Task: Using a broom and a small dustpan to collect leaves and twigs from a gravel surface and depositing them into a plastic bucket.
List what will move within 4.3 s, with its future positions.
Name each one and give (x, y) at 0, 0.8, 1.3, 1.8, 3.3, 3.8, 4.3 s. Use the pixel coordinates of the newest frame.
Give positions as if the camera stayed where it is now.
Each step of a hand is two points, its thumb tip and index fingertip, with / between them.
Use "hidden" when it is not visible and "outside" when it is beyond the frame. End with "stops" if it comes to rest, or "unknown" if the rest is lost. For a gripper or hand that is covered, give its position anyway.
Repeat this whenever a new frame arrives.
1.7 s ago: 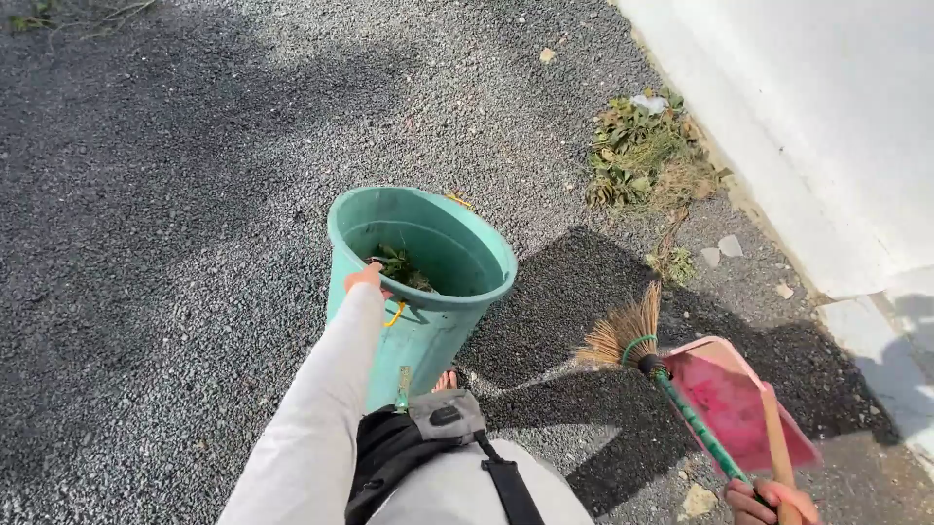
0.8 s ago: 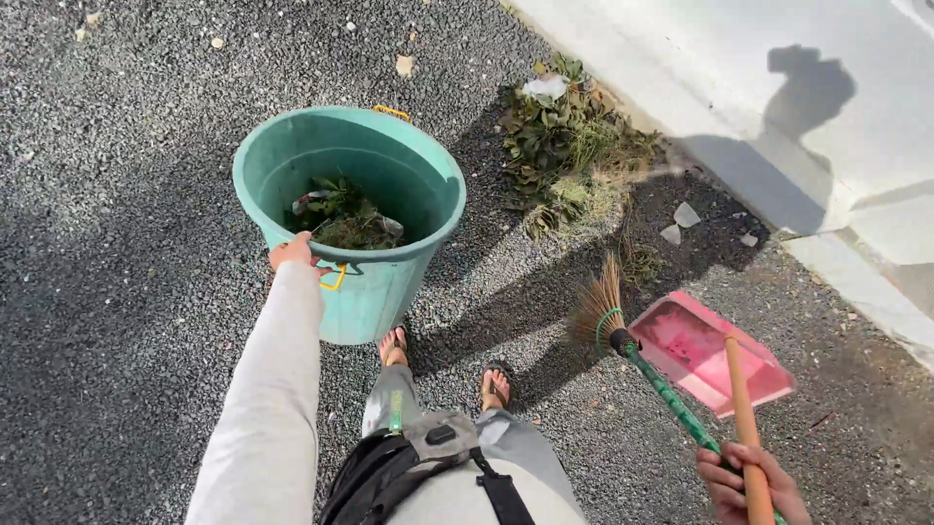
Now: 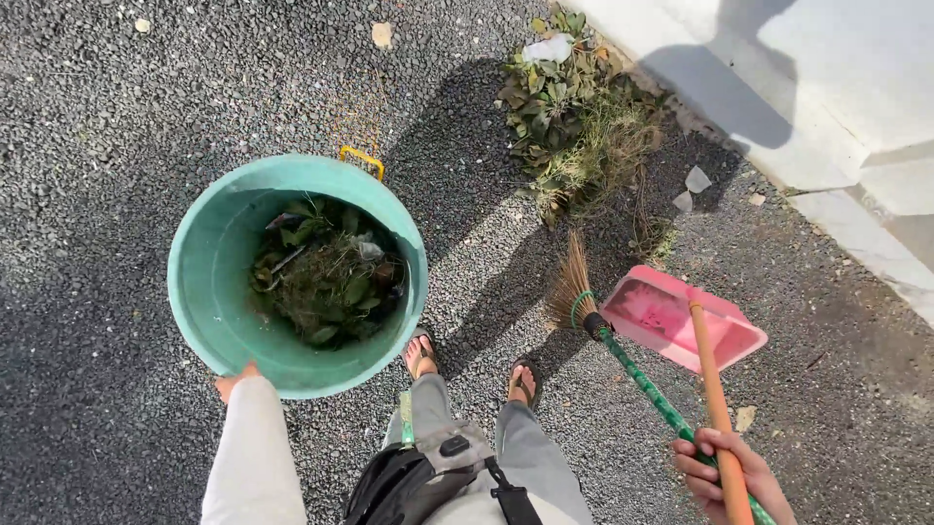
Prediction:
green plastic bucket: (298, 276) (311, 299) stops
straw broom with green handle: (613, 347) (687, 318) (700, 319) (722, 301) (712, 207) (610, 303) (673, 282)
pink dustpan with orange handle: (682, 321) (784, 297) outside (625, 89) (522, 213) (502, 214) (503, 230)
clump of dry grass and twigs: (601, 150) (601, 150) (601, 150) (601, 150) (554, 180) (532, 226) (507, 222)
left hand: (251, 357)/(223, 369) (874, 505)/(911, 506) outside (569, 92)/(561, 131) (488, 234)/(493, 246) (479, 247)/(485, 257) (486, 248)/(486, 262)
right hand: (705, 433)/(710, 449) (784, 433)/(753, 394) (790, 483)/(776, 423) (757, 465)/(757, 438) (810, 303)/(791, 281) (772, 417)/(743, 380) (784, 424)/(772, 387)

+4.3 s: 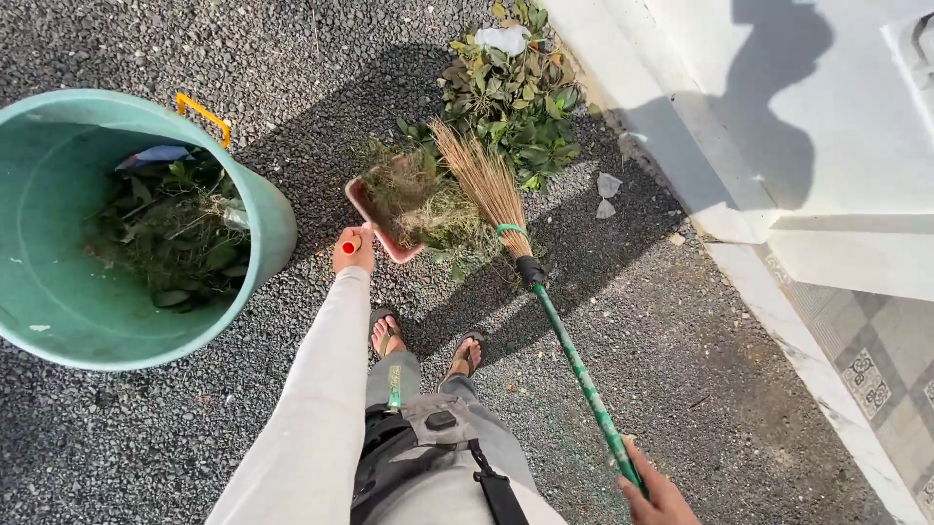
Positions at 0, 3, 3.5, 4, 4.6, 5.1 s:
straw broom with green handle: (543, 295) hidden hidden (508, 398) (556, 286) (620, 113)
pink dustpan with orange handle: (391, 207) outside outside hidden (592, 435) (437, 41)
clump of dry grass and twigs: (420, 204) (171, 249) stops
left hand: (367, 222)/(367, 237) (44, 522)/(67, 486) outside unknown

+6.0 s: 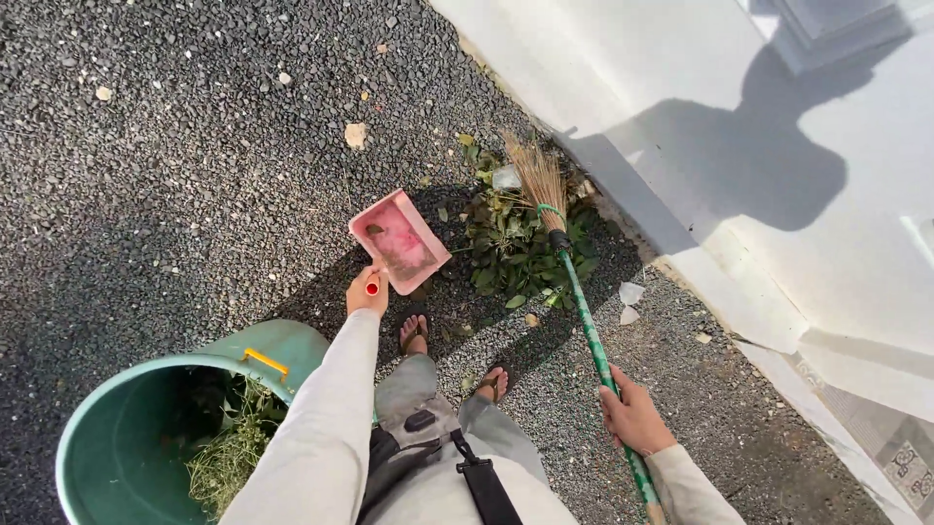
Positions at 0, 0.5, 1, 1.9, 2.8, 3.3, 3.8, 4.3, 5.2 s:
straw broom with green handle: (568, 262) (468, 288) (508, 264) (483, 262) (512, 263) (566, 268) (504, 278) (501, 271) (479, 286)
crushed clear plastic bottle: (506, 178) (506, 178) (506, 178) (506, 178) (506, 178) (506, 178) (506, 178) (506, 178) (442, 204)
left hand: (384, 273)/(384, 272) (381, 272)/(384, 275) (378, 275)/(376, 276) (376, 277)/(375, 276) (377, 274)/(381, 274) (380, 271)/(381, 271) (393, 257)/(396, 255) (395, 262)/(399, 261) (384, 268)/(390, 265)
right hand: (599, 389)/(599, 364) (563, 459)/(560, 420) (587, 362)/(581, 339) (582, 376)/(576, 350) (593, 367)/(585, 337) (609, 351)/(612, 337) (626, 438)/(616, 400) (609, 368)/(603, 340) (628, 413)/(607, 375)

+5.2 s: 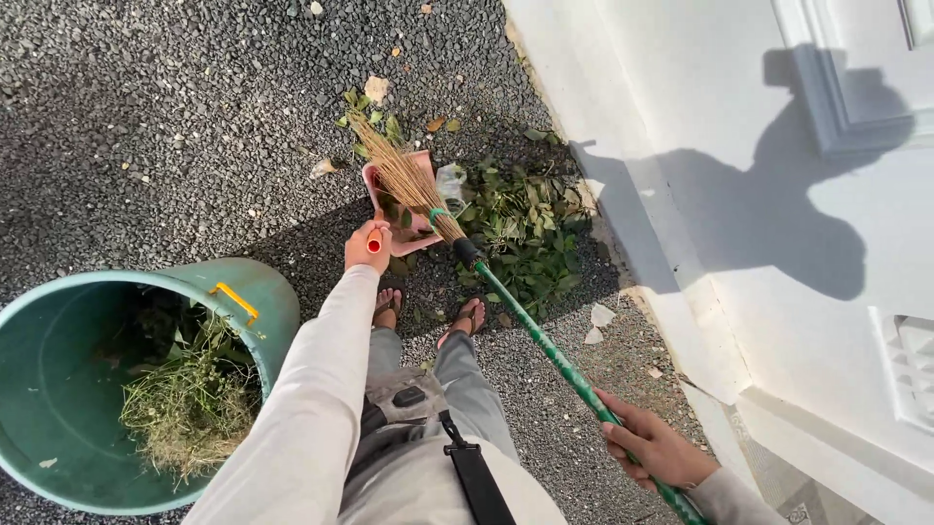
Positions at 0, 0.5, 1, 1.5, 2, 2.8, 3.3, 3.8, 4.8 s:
straw broom with green handle: (485, 273) (471, 276) (505, 282) (595, 320) (547, 414) outside (519, 489) (547, 315) (426, 274)
pink dustpan with orange handle: (403, 201) (403, 199) (398, 208) (373, 293) (236, 480) outside outside (338, 508) (276, 269)
crushed clear plastic bottle: (451, 182) (411, 206) (392, 196) (364, 163) (278, 249) (137, 390) (151, 377) stops
left hand: (385, 231)/(391, 229) (407, 228)/(409, 224) (331, 237)/(342, 237) (168, 408)/(188, 409) unknown
right hand: (605, 429)/(590, 388) (538, 391)/(537, 361) (587, 494)/(583, 452) (645, 481)/(645, 441) outside/(623, 493) outside outside (618, 445)/(617, 400) (542, 421)/(539, 381)

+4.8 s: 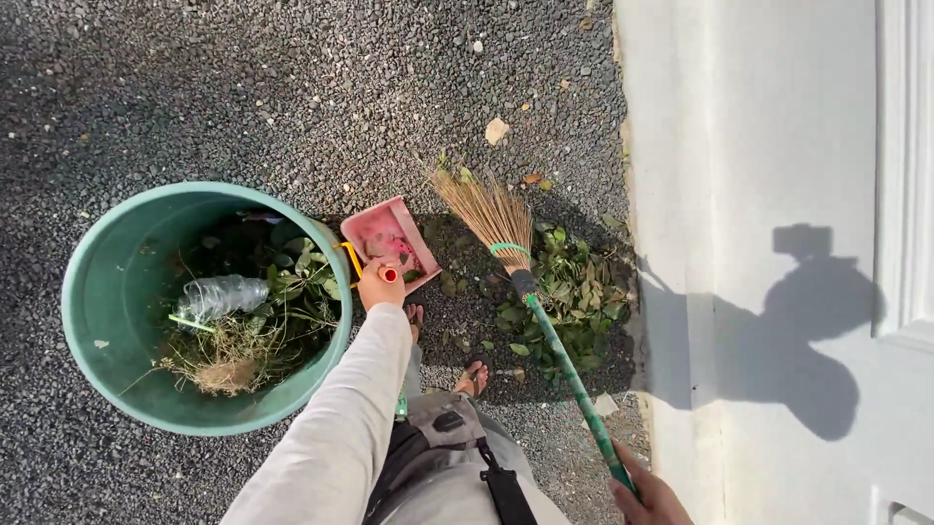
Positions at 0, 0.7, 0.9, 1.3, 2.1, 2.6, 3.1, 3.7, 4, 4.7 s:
straw broom with green handle: (534, 303) (529, 294) (501, 307) (528, 328) (535, 265) (525, 354) (493, 379) (635, 496) (598, 471) (575, 518)
pink dustpan with orange handle: (390, 245) (394, 244) (401, 246) (408, 255) (385, 259) (385, 253) (408, 255) (511, 331) (516, 341) (506, 376)
left hand: (394, 267)/(398, 266) (396, 271)/(401, 269) (401, 276)/(409, 274) (390, 276)/(397, 278) (384, 291)/(390, 286) (385, 279)/(392, 278) (390, 292)/(399, 290) (491, 329)/(489, 334) (496, 340)/(493, 339) (478, 373)/(477, 379)
right hand: (609, 475)/(608, 438) (578, 452)/(581, 414) (533, 429)/(540, 398) (582, 495)/(582, 450) (569, 388)/(576, 353) outside/(608, 475) outside/(553, 513) outside outside outside

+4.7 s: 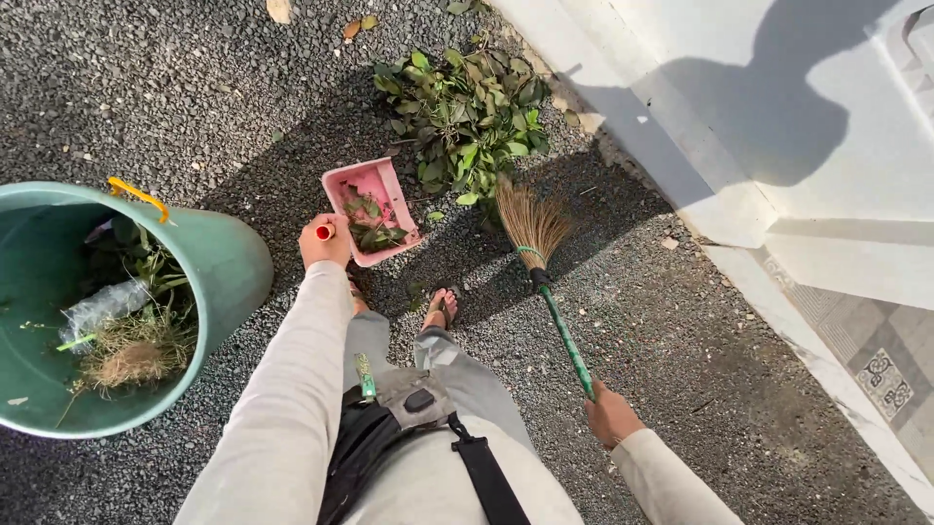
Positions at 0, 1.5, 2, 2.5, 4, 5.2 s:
straw broom with green handle: (549, 298) (389, 389) (466, 377) (416, 473) (389, 448) (557, 413)
pink dustpan with orange handle: (371, 211) (267, 295) (287, 348) (307, 412) (293, 450) outside
left hand: (336, 225)/(343, 232) (280, 316)/(285, 313) (280, 369)/(289, 369) (311, 427)/(317, 421) (282, 469)/(291, 465) outside
right hand: (587, 405)/(590, 389) outside/(498, 479) (552, 500)/(551, 497) outside outside/(481, 523) outside/(597, 516)

